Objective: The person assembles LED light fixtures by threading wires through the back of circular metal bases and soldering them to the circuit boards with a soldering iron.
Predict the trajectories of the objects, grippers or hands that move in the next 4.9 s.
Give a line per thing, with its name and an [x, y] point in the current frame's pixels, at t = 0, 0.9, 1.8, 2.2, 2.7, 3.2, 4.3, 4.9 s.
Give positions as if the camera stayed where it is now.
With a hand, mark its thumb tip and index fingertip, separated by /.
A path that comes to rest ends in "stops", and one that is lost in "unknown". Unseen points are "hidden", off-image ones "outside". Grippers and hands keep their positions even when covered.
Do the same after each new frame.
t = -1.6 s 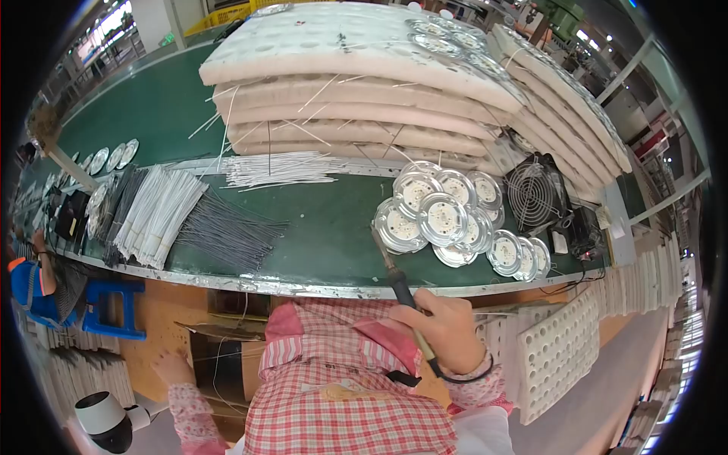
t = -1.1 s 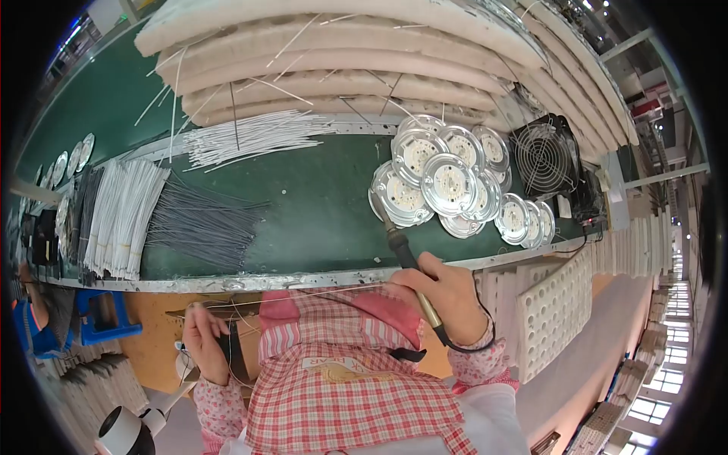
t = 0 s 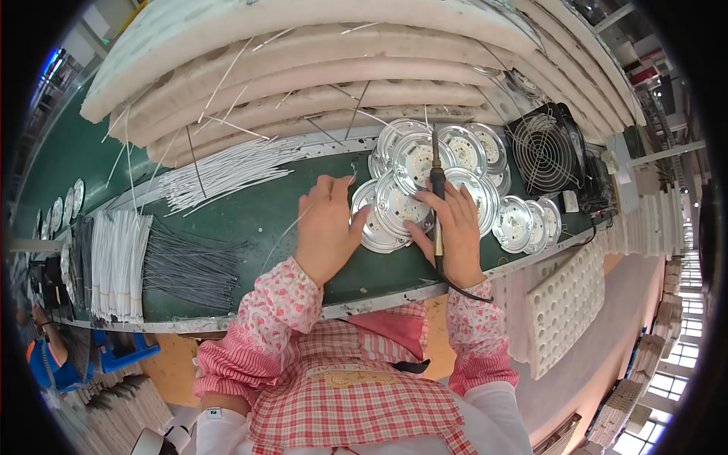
soldering iron: [438, 191] [359, 276] [348, 274] [349, 265] [343, 232] [344, 225] [372, 275] [377, 271]
thin solder wire: [290, 227] [282, 307] [222, 267] [240, 272] [241, 269] [242, 268] [255, 260] [255, 260]
round metal LED base: [405, 205] [319, 245] [324, 276] [328, 270] [320, 272] [312, 249] [318, 250] [320, 250]
gray lead wire: hidden hidden [285, 271] [301, 268] [288, 281] hidden hidden hidden
left hand: [361, 208]/[353, 184] [325, 315]/[317, 315] [285, 280]/[284, 271] [303, 277]/[305, 264] [306, 278]/[306, 268] [299, 240]/[283, 231] [304, 270]/[296, 271] [306, 267]/[298, 267]
right hand: [412, 223]/[421, 195] [350, 313]/[344, 302] [336, 315]/[326, 229] [349, 307]/[327, 223] [301, 325]/[320, 243] [312, 277]/[329, 217] [372, 281]/[355, 267] [378, 271]/[361, 262]

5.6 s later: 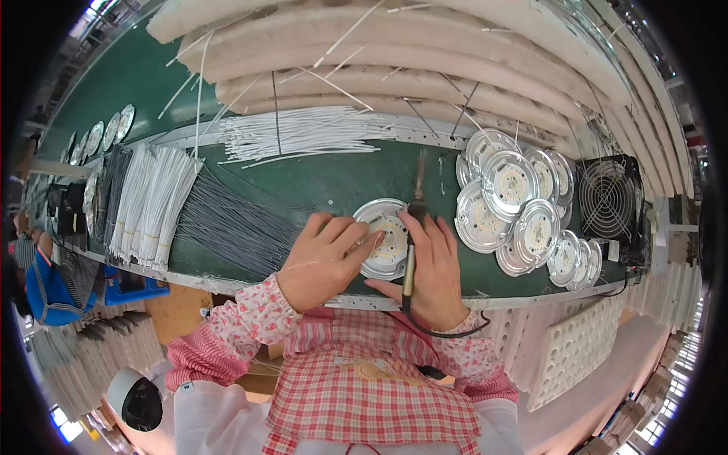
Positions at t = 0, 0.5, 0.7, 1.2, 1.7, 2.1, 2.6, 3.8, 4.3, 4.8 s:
soldering iron: [415, 225] [462, 303] [476, 292] [474, 249] [466, 261] [470, 277] [456, 268] [448, 258] [455, 301] [455, 298]
thin solder wire: [290, 267] [290, 147] [291, 142] [313, 188] [329, 229] [332, 242] [329, 248] [316, 239] [320, 237] [325, 239]
round metal LED base: [383, 239] [421, 298] [442, 265] [440, 217] [439, 228] [444, 246] [437, 256] [404, 253] stops
gray lead wire: hidden hidden [368, 246] [295, 206] hidden hidden hidden hidden hidden hidden
white lead wire: hidden hidden [373, 144] [308, 174] [322, 218] [322, 236] [321, 236] [297, 228] [301, 228] [303, 229]
left hand: [354, 255]/[382, 234] [359, 145]/[360, 141] [361, 145]/[363, 139] [405, 203]/[408, 193] [424, 238]/[431, 230] [418, 254]/[427, 243] [416, 260]/[425, 251] [387, 258]/[379, 251] [384, 267]/[377, 262] [387, 264]/[378, 258]
right hand: [375, 278]/[403, 217] [447, 326]/[450, 304] [458, 290]/[467, 273] [451, 240]/[465, 220] [444, 256]/[460, 233] [450, 270]/[464, 246] [422, 281]/[444, 254] [417, 273]/[442, 241] [446, 299]/[437, 284] [445, 294]/[437, 280]

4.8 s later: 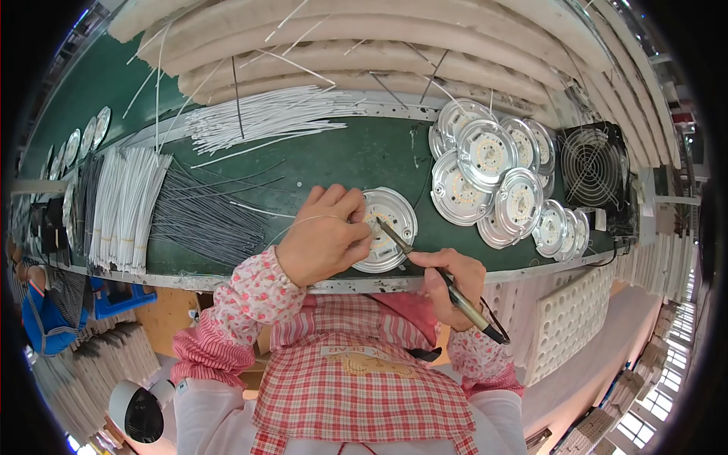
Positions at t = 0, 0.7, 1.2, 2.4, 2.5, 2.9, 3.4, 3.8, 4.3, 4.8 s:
soldering iron: [437, 274] [414, 227] [442, 228] [499, 220] [504, 223] [488, 202] [431, 205] [436, 217] [445, 230] [435, 239]
thin solder wire: [296, 223] [282, 249] [273, 204] [253, 185] [252, 184] [225, 197] [191, 217] [206, 221] [270, 219] [285, 276]
round metal LED base: [461, 190] [461, 190] [461, 190] [461, 190] [461, 190] [461, 187] [389, 221] [397, 231] [416, 241] [394, 247]
white lead wire: [273, 214] [270, 215] [255, 214] hidden hidden hidden hidden hidden hidden hidden
gray lead wire: hidden hidden hidden hidden hidden hidden hidden [306, 208] [372, 238] [377, 254]
left hand: [363, 243]/[353, 238] [332, 245]/[371, 221] [339, 232]/[369, 214] outside unknown
right hand: [426, 271]/[416, 256] [377, 272]/[408, 210] [383, 253]/[446, 196] [477, 231]/[499, 203] [482, 233]/[503, 206] [459, 221]/[485, 188] [381, 259]/[418, 190] [372, 286]/[424, 191] [440, 301]/[429, 184] [370, 314]/[423, 202]

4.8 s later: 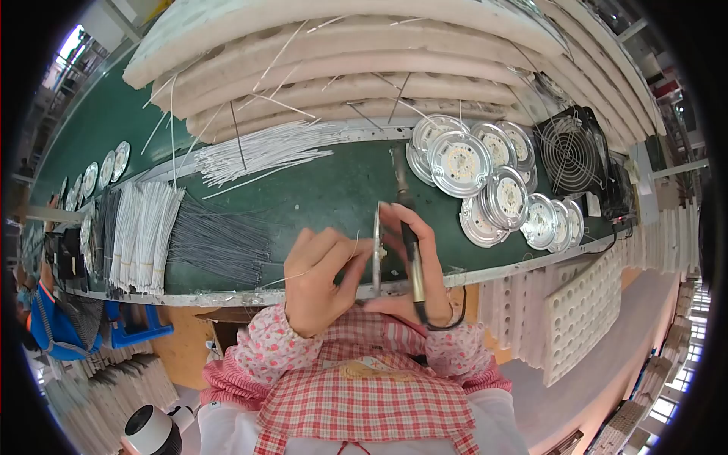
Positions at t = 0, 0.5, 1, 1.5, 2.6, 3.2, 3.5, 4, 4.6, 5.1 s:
soldering iron: [409, 237] [402, 230] [397, 226] [434, 256] [434, 258] [434, 264] [395, 230] [445, 262] [441, 228] [426, 209]
thin solder wire: [284, 279] [278, 251] [280, 276] [258, 253] [281, 230] [283, 274] [270, 250] [241, 184] [300, 225] [298, 221]
round metal LED base: [378, 249] [369, 247] [362, 234] [363, 236] [369, 235] [369, 237] [366, 238] [405, 247] [402, 211] [391, 236]
gray lead wire: [362, 255] hidden hidden hidden hidden hidden hidden [335, 225] [330, 172] [369, 163]
white lead wire: hidden hidden hidden hidden hidden hidden hidden [308, 138] [297, 242] [292, 243]
left hand: [354, 255]/[364, 244] [363, 252]/[360, 241] [344, 263]/[339, 254] [329, 258]/[318, 262] [362, 244]/[356, 244] [340, 259]/[362, 231] [343, 240]/[354, 215] [316, 141]/[317, 130] [385, 223]/[389, 213] [370, 241]/[376, 225]
right hand: [360, 308]/[396, 206] [350, 289]/[390, 213] [368, 262]/[371, 226] [424, 260]/[419, 245] [422, 257]/[414, 251] [409, 269]/[412, 239] [360, 278]/[383, 215] [426, 272]/[432, 246] [418, 229]/[427, 210] [381, 279]/[410, 195]

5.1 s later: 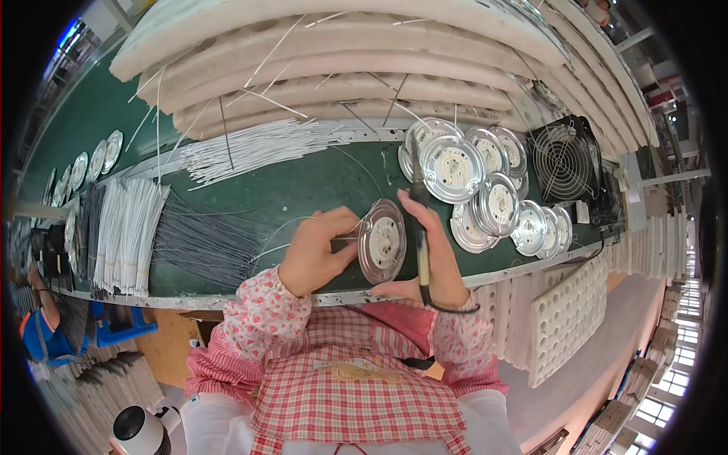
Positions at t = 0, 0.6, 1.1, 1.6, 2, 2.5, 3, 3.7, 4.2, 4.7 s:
soldering iron: [420, 216] [403, 223] [425, 275] [429, 277] [426, 285] [429, 275] [417, 243] [481, 173] [387, 218] [412, 225]
thin solder wire: [287, 224] [287, 229] [277, 234] [284, 231] [289, 228] [288, 264] [282, 207] [252, 213] [211, 230] [254, 210]
round metal LED base: [382, 242] [368, 241] [371, 244] [372, 245] [372, 246] [372, 246] [374, 249] outside hidden hidden
round metal LED base: [452, 168] [452, 168] [452, 168] [452, 168] [452, 168] [452, 168] [452, 168] [449, 177] [369, 236] [386, 226]
gray lead wire: [362, 166] [367, 172] [387, 171] [392, 172] [393, 170] [395, 170] hidden hidden hidden hidden
white lead wire: [280, 247] [274, 271] [262, 265] [261, 265] [262, 266] [263, 266] hidden hidden hidden hidden
left hand: [361, 246]/[366, 230] [374, 245]/[355, 235] [352, 251]/[345, 256] [358, 255]/[349, 258] [362, 253]/[353, 251] [342, 262]/[367, 238] [374, 244]/[372, 218] outside [256, 211]/[254, 201] [353, 231]/[356, 221]
right hand: [372, 286]/[404, 201] [354, 270]/[393, 206] [418, 272]/[412, 257] [420, 272]/[410, 263] [420, 282]/[410, 272] [404, 280]/[415, 249] [361, 298]/[414, 227] [425, 200]/[484, 154] [356, 273]/[379, 202] [411, 247]/[392, 176]

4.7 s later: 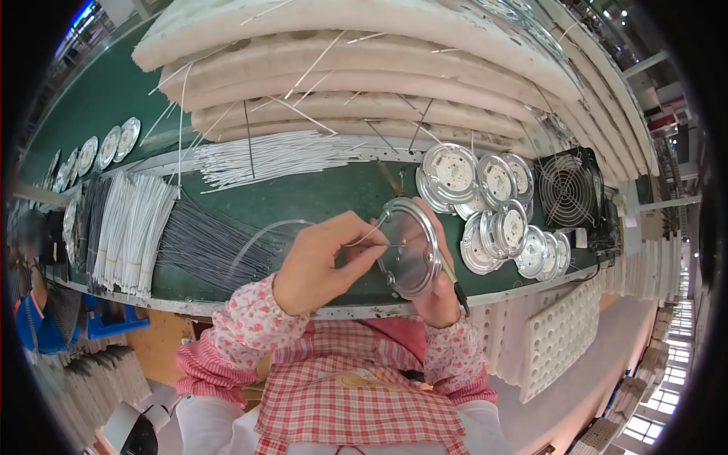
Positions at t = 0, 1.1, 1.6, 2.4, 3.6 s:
soldering iron: [435, 250] [416, 253] [447, 281] [441, 277] [419, 255]
thin solder wire: [279, 224] [282, 256] [283, 247] [296, 258] [288, 288]
round metal LED base: [407, 248] [380, 264] [375, 257] stops
left hand: [377, 252]/[381, 242] [386, 267]/[366, 254] [348, 255]/[341, 250] [359, 266]/[353, 261] [339, 275]/[368, 246]
right hand: [437, 273]/[414, 200] [357, 296]/[411, 238] [426, 284]/[432, 266] [428, 281]/[417, 271] [389, 287]/[406, 243]

